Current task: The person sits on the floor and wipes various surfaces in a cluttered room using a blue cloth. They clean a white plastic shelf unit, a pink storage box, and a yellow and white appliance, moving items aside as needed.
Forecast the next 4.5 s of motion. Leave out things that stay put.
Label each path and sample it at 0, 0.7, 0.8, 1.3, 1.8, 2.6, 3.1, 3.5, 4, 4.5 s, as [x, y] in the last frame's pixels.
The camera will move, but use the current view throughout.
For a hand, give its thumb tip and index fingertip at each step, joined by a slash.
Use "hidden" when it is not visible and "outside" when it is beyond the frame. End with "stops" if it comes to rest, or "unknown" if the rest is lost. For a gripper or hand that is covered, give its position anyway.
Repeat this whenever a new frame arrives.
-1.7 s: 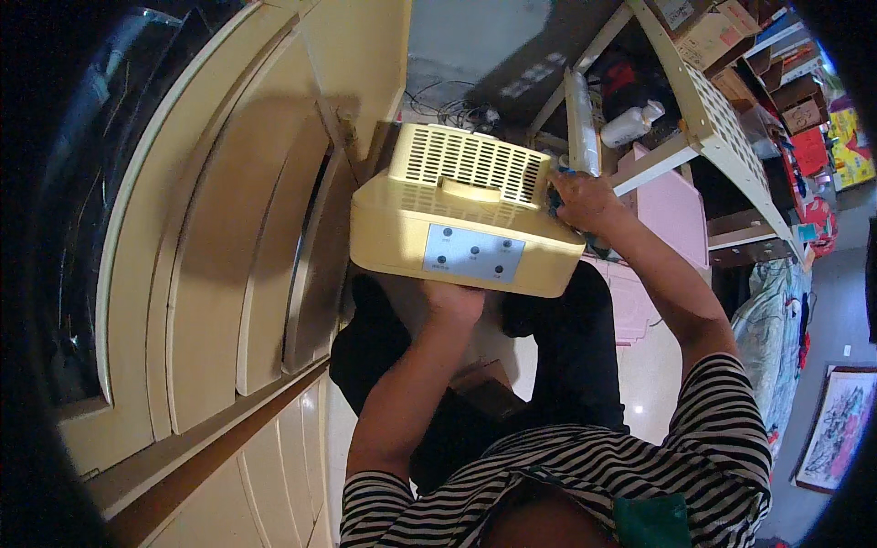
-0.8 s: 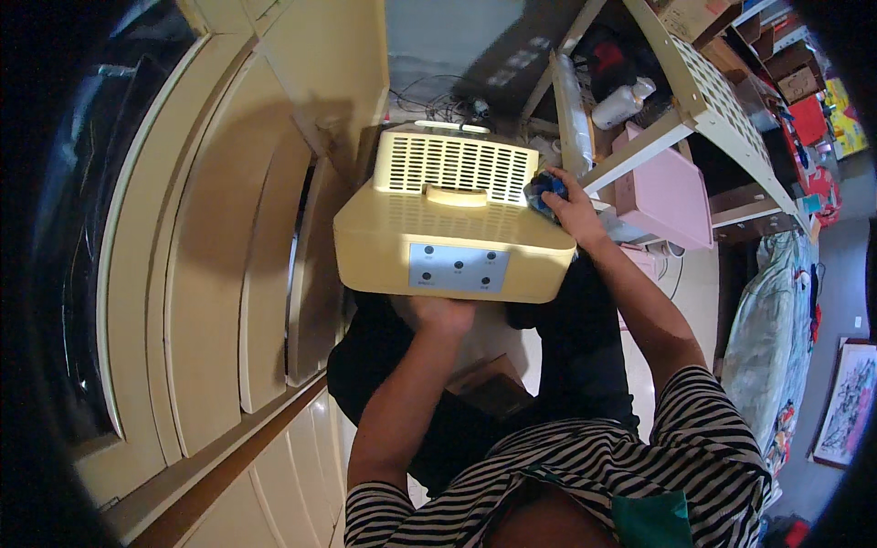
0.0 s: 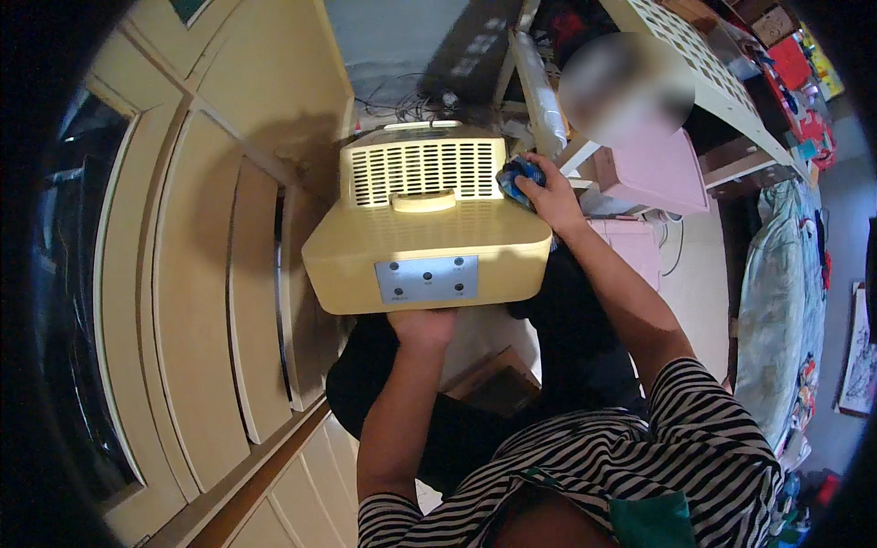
blue checked cloth: [518, 179] [511, 157] [468, 142] [405, 157] [337, 196] [408, 122] [351, 135] [528, 155] [529, 181] [501, 142]
left hand: [383, 276]/[411, 248] [393, 272]/[414, 248] [395, 271]/[417, 245] [393, 260]/[418, 233] [395, 268]/[418, 240] [389, 266]/[416, 237] [391, 261]/[416, 234] [388, 260]/[413, 231] [386, 280]/[409, 250] [390, 293]/[416, 265]
right hand: [520, 180]/[526, 157] [502, 162]/[508, 126] [465, 155]/[461, 112] [470, 171]/[430, 170] [408, 201]/[360, 207] [481, 150]/[441, 142] [403, 145]/[370, 140] [535, 134]/[520, 131] [507, 161]/[505, 152] [499, 145]/[493, 136]

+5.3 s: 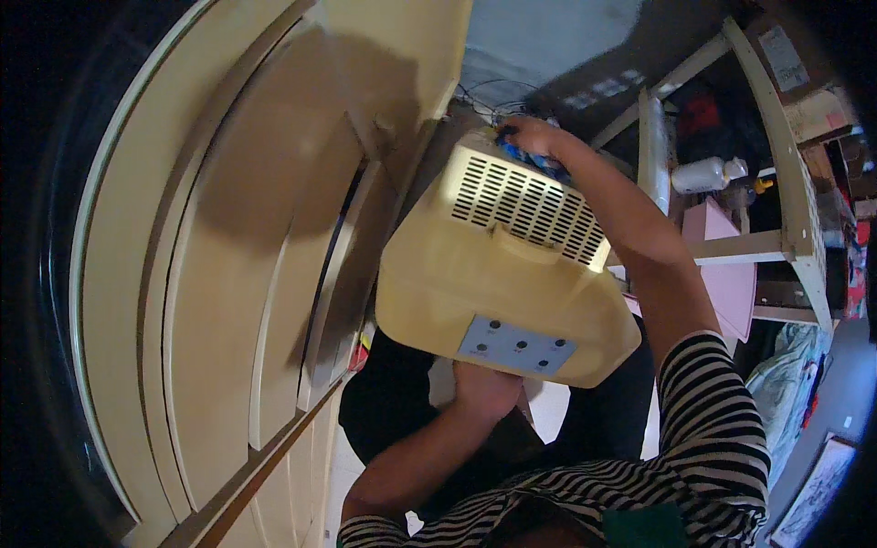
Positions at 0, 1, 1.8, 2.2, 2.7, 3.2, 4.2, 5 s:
yellow and white air purifier: [510, 269] [520, 237] [553, 132] [563, 108] stops
blue checked cloth: [528, 152] [628, 223] hidden hidden [661, 42] [607, 35] [616, 194] [596, 193]
left hand: [474, 341]/[503, 316] [489, 282]/[525, 255] [549, 262]/[572, 228] [533, 252]/[554, 229] [538, 237]/[554, 222] [511, 241]/[526, 224] [504, 250]/[516, 233] [515, 259]/[525, 245]
right hand: [505, 140]/[498, 131] [615, 323]/[623, 260] [638, 95]/[646, 74] [636, 50]/[640, 50] [658, 57]/[662, 39] [579, 28]/[592, 21] [647, 148]/[632, 141] [623, 176]/[617, 174]

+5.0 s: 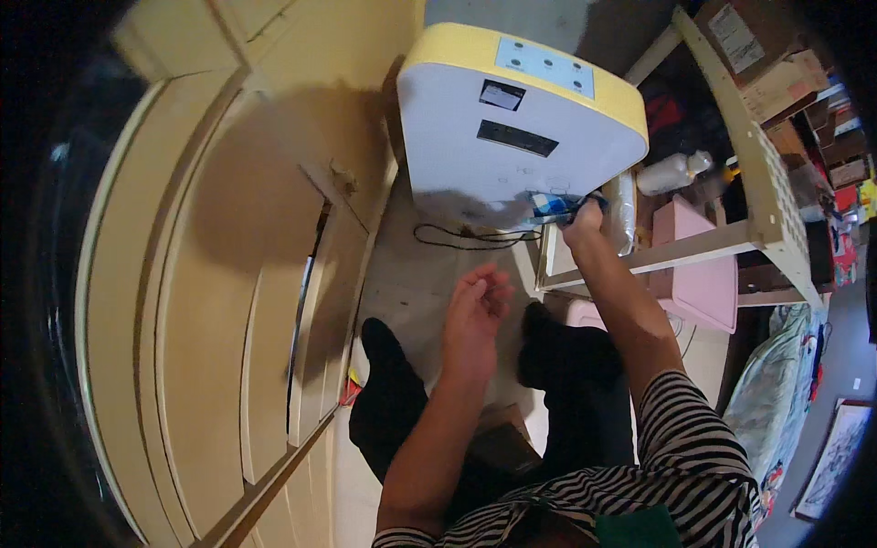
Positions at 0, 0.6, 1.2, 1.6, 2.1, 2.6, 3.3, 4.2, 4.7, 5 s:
blue checked cloth: [562, 207] [479, 18] [422, 144] [436, 169] [563, 161] [383, 129] [388, 186] [549, 235] [478, 280] [490, 304]
left hand: [477, 284]/[487, 269] [432, 291]/[439, 271] [460, 303]/[469, 291] [474, 298]/[484, 290] [466, 294]/[475, 285] [473, 282]/[479, 272] [506, 301]/[514, 291] [505, 314]/[515, 306] [438, 310]/[442, 298] [376, 415]/[366, 398]
right hand: [586, 186]/[581, 185] [488, 75]/[481, 47] [395, 169]/[398, 160] [404, 183]/[402, 172] [560, 191]/[551, 180] [418, 153]/[395, 143] [427, 192]/[408, 186] [532, 248]/[521, 236] [499, 290]/[478, 267] [501, 298]/[492, 285]

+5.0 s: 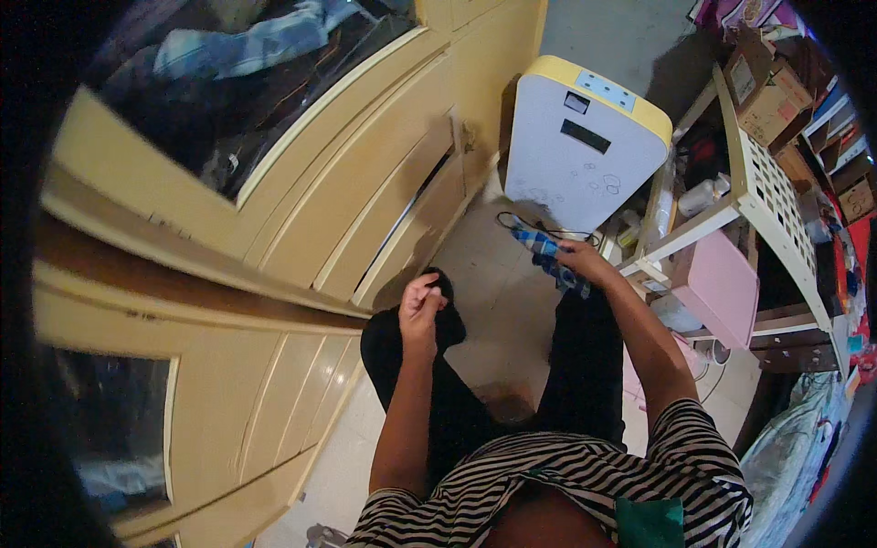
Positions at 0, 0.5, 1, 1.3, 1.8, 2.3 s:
blue checked cloth: [551, 255] [524, 246] [497, 220] [463, 158] [419, 214] [405, 251]
left hand: [444, 284]/[442, 271] [333, 359]/[315, 340] [230, 405]/[185, 400] [205, 392]/[152, 396] [241, 290]/[165, 309] [208, 240]/[129, 253]
right hand: [561, 250]/[556, 242] [524, 236]/[521, 235] [502, 195]/[487, 195] [471, 142]/[473, 137] [414, 219]/[428, 200] [396, 264]/[405, 231]

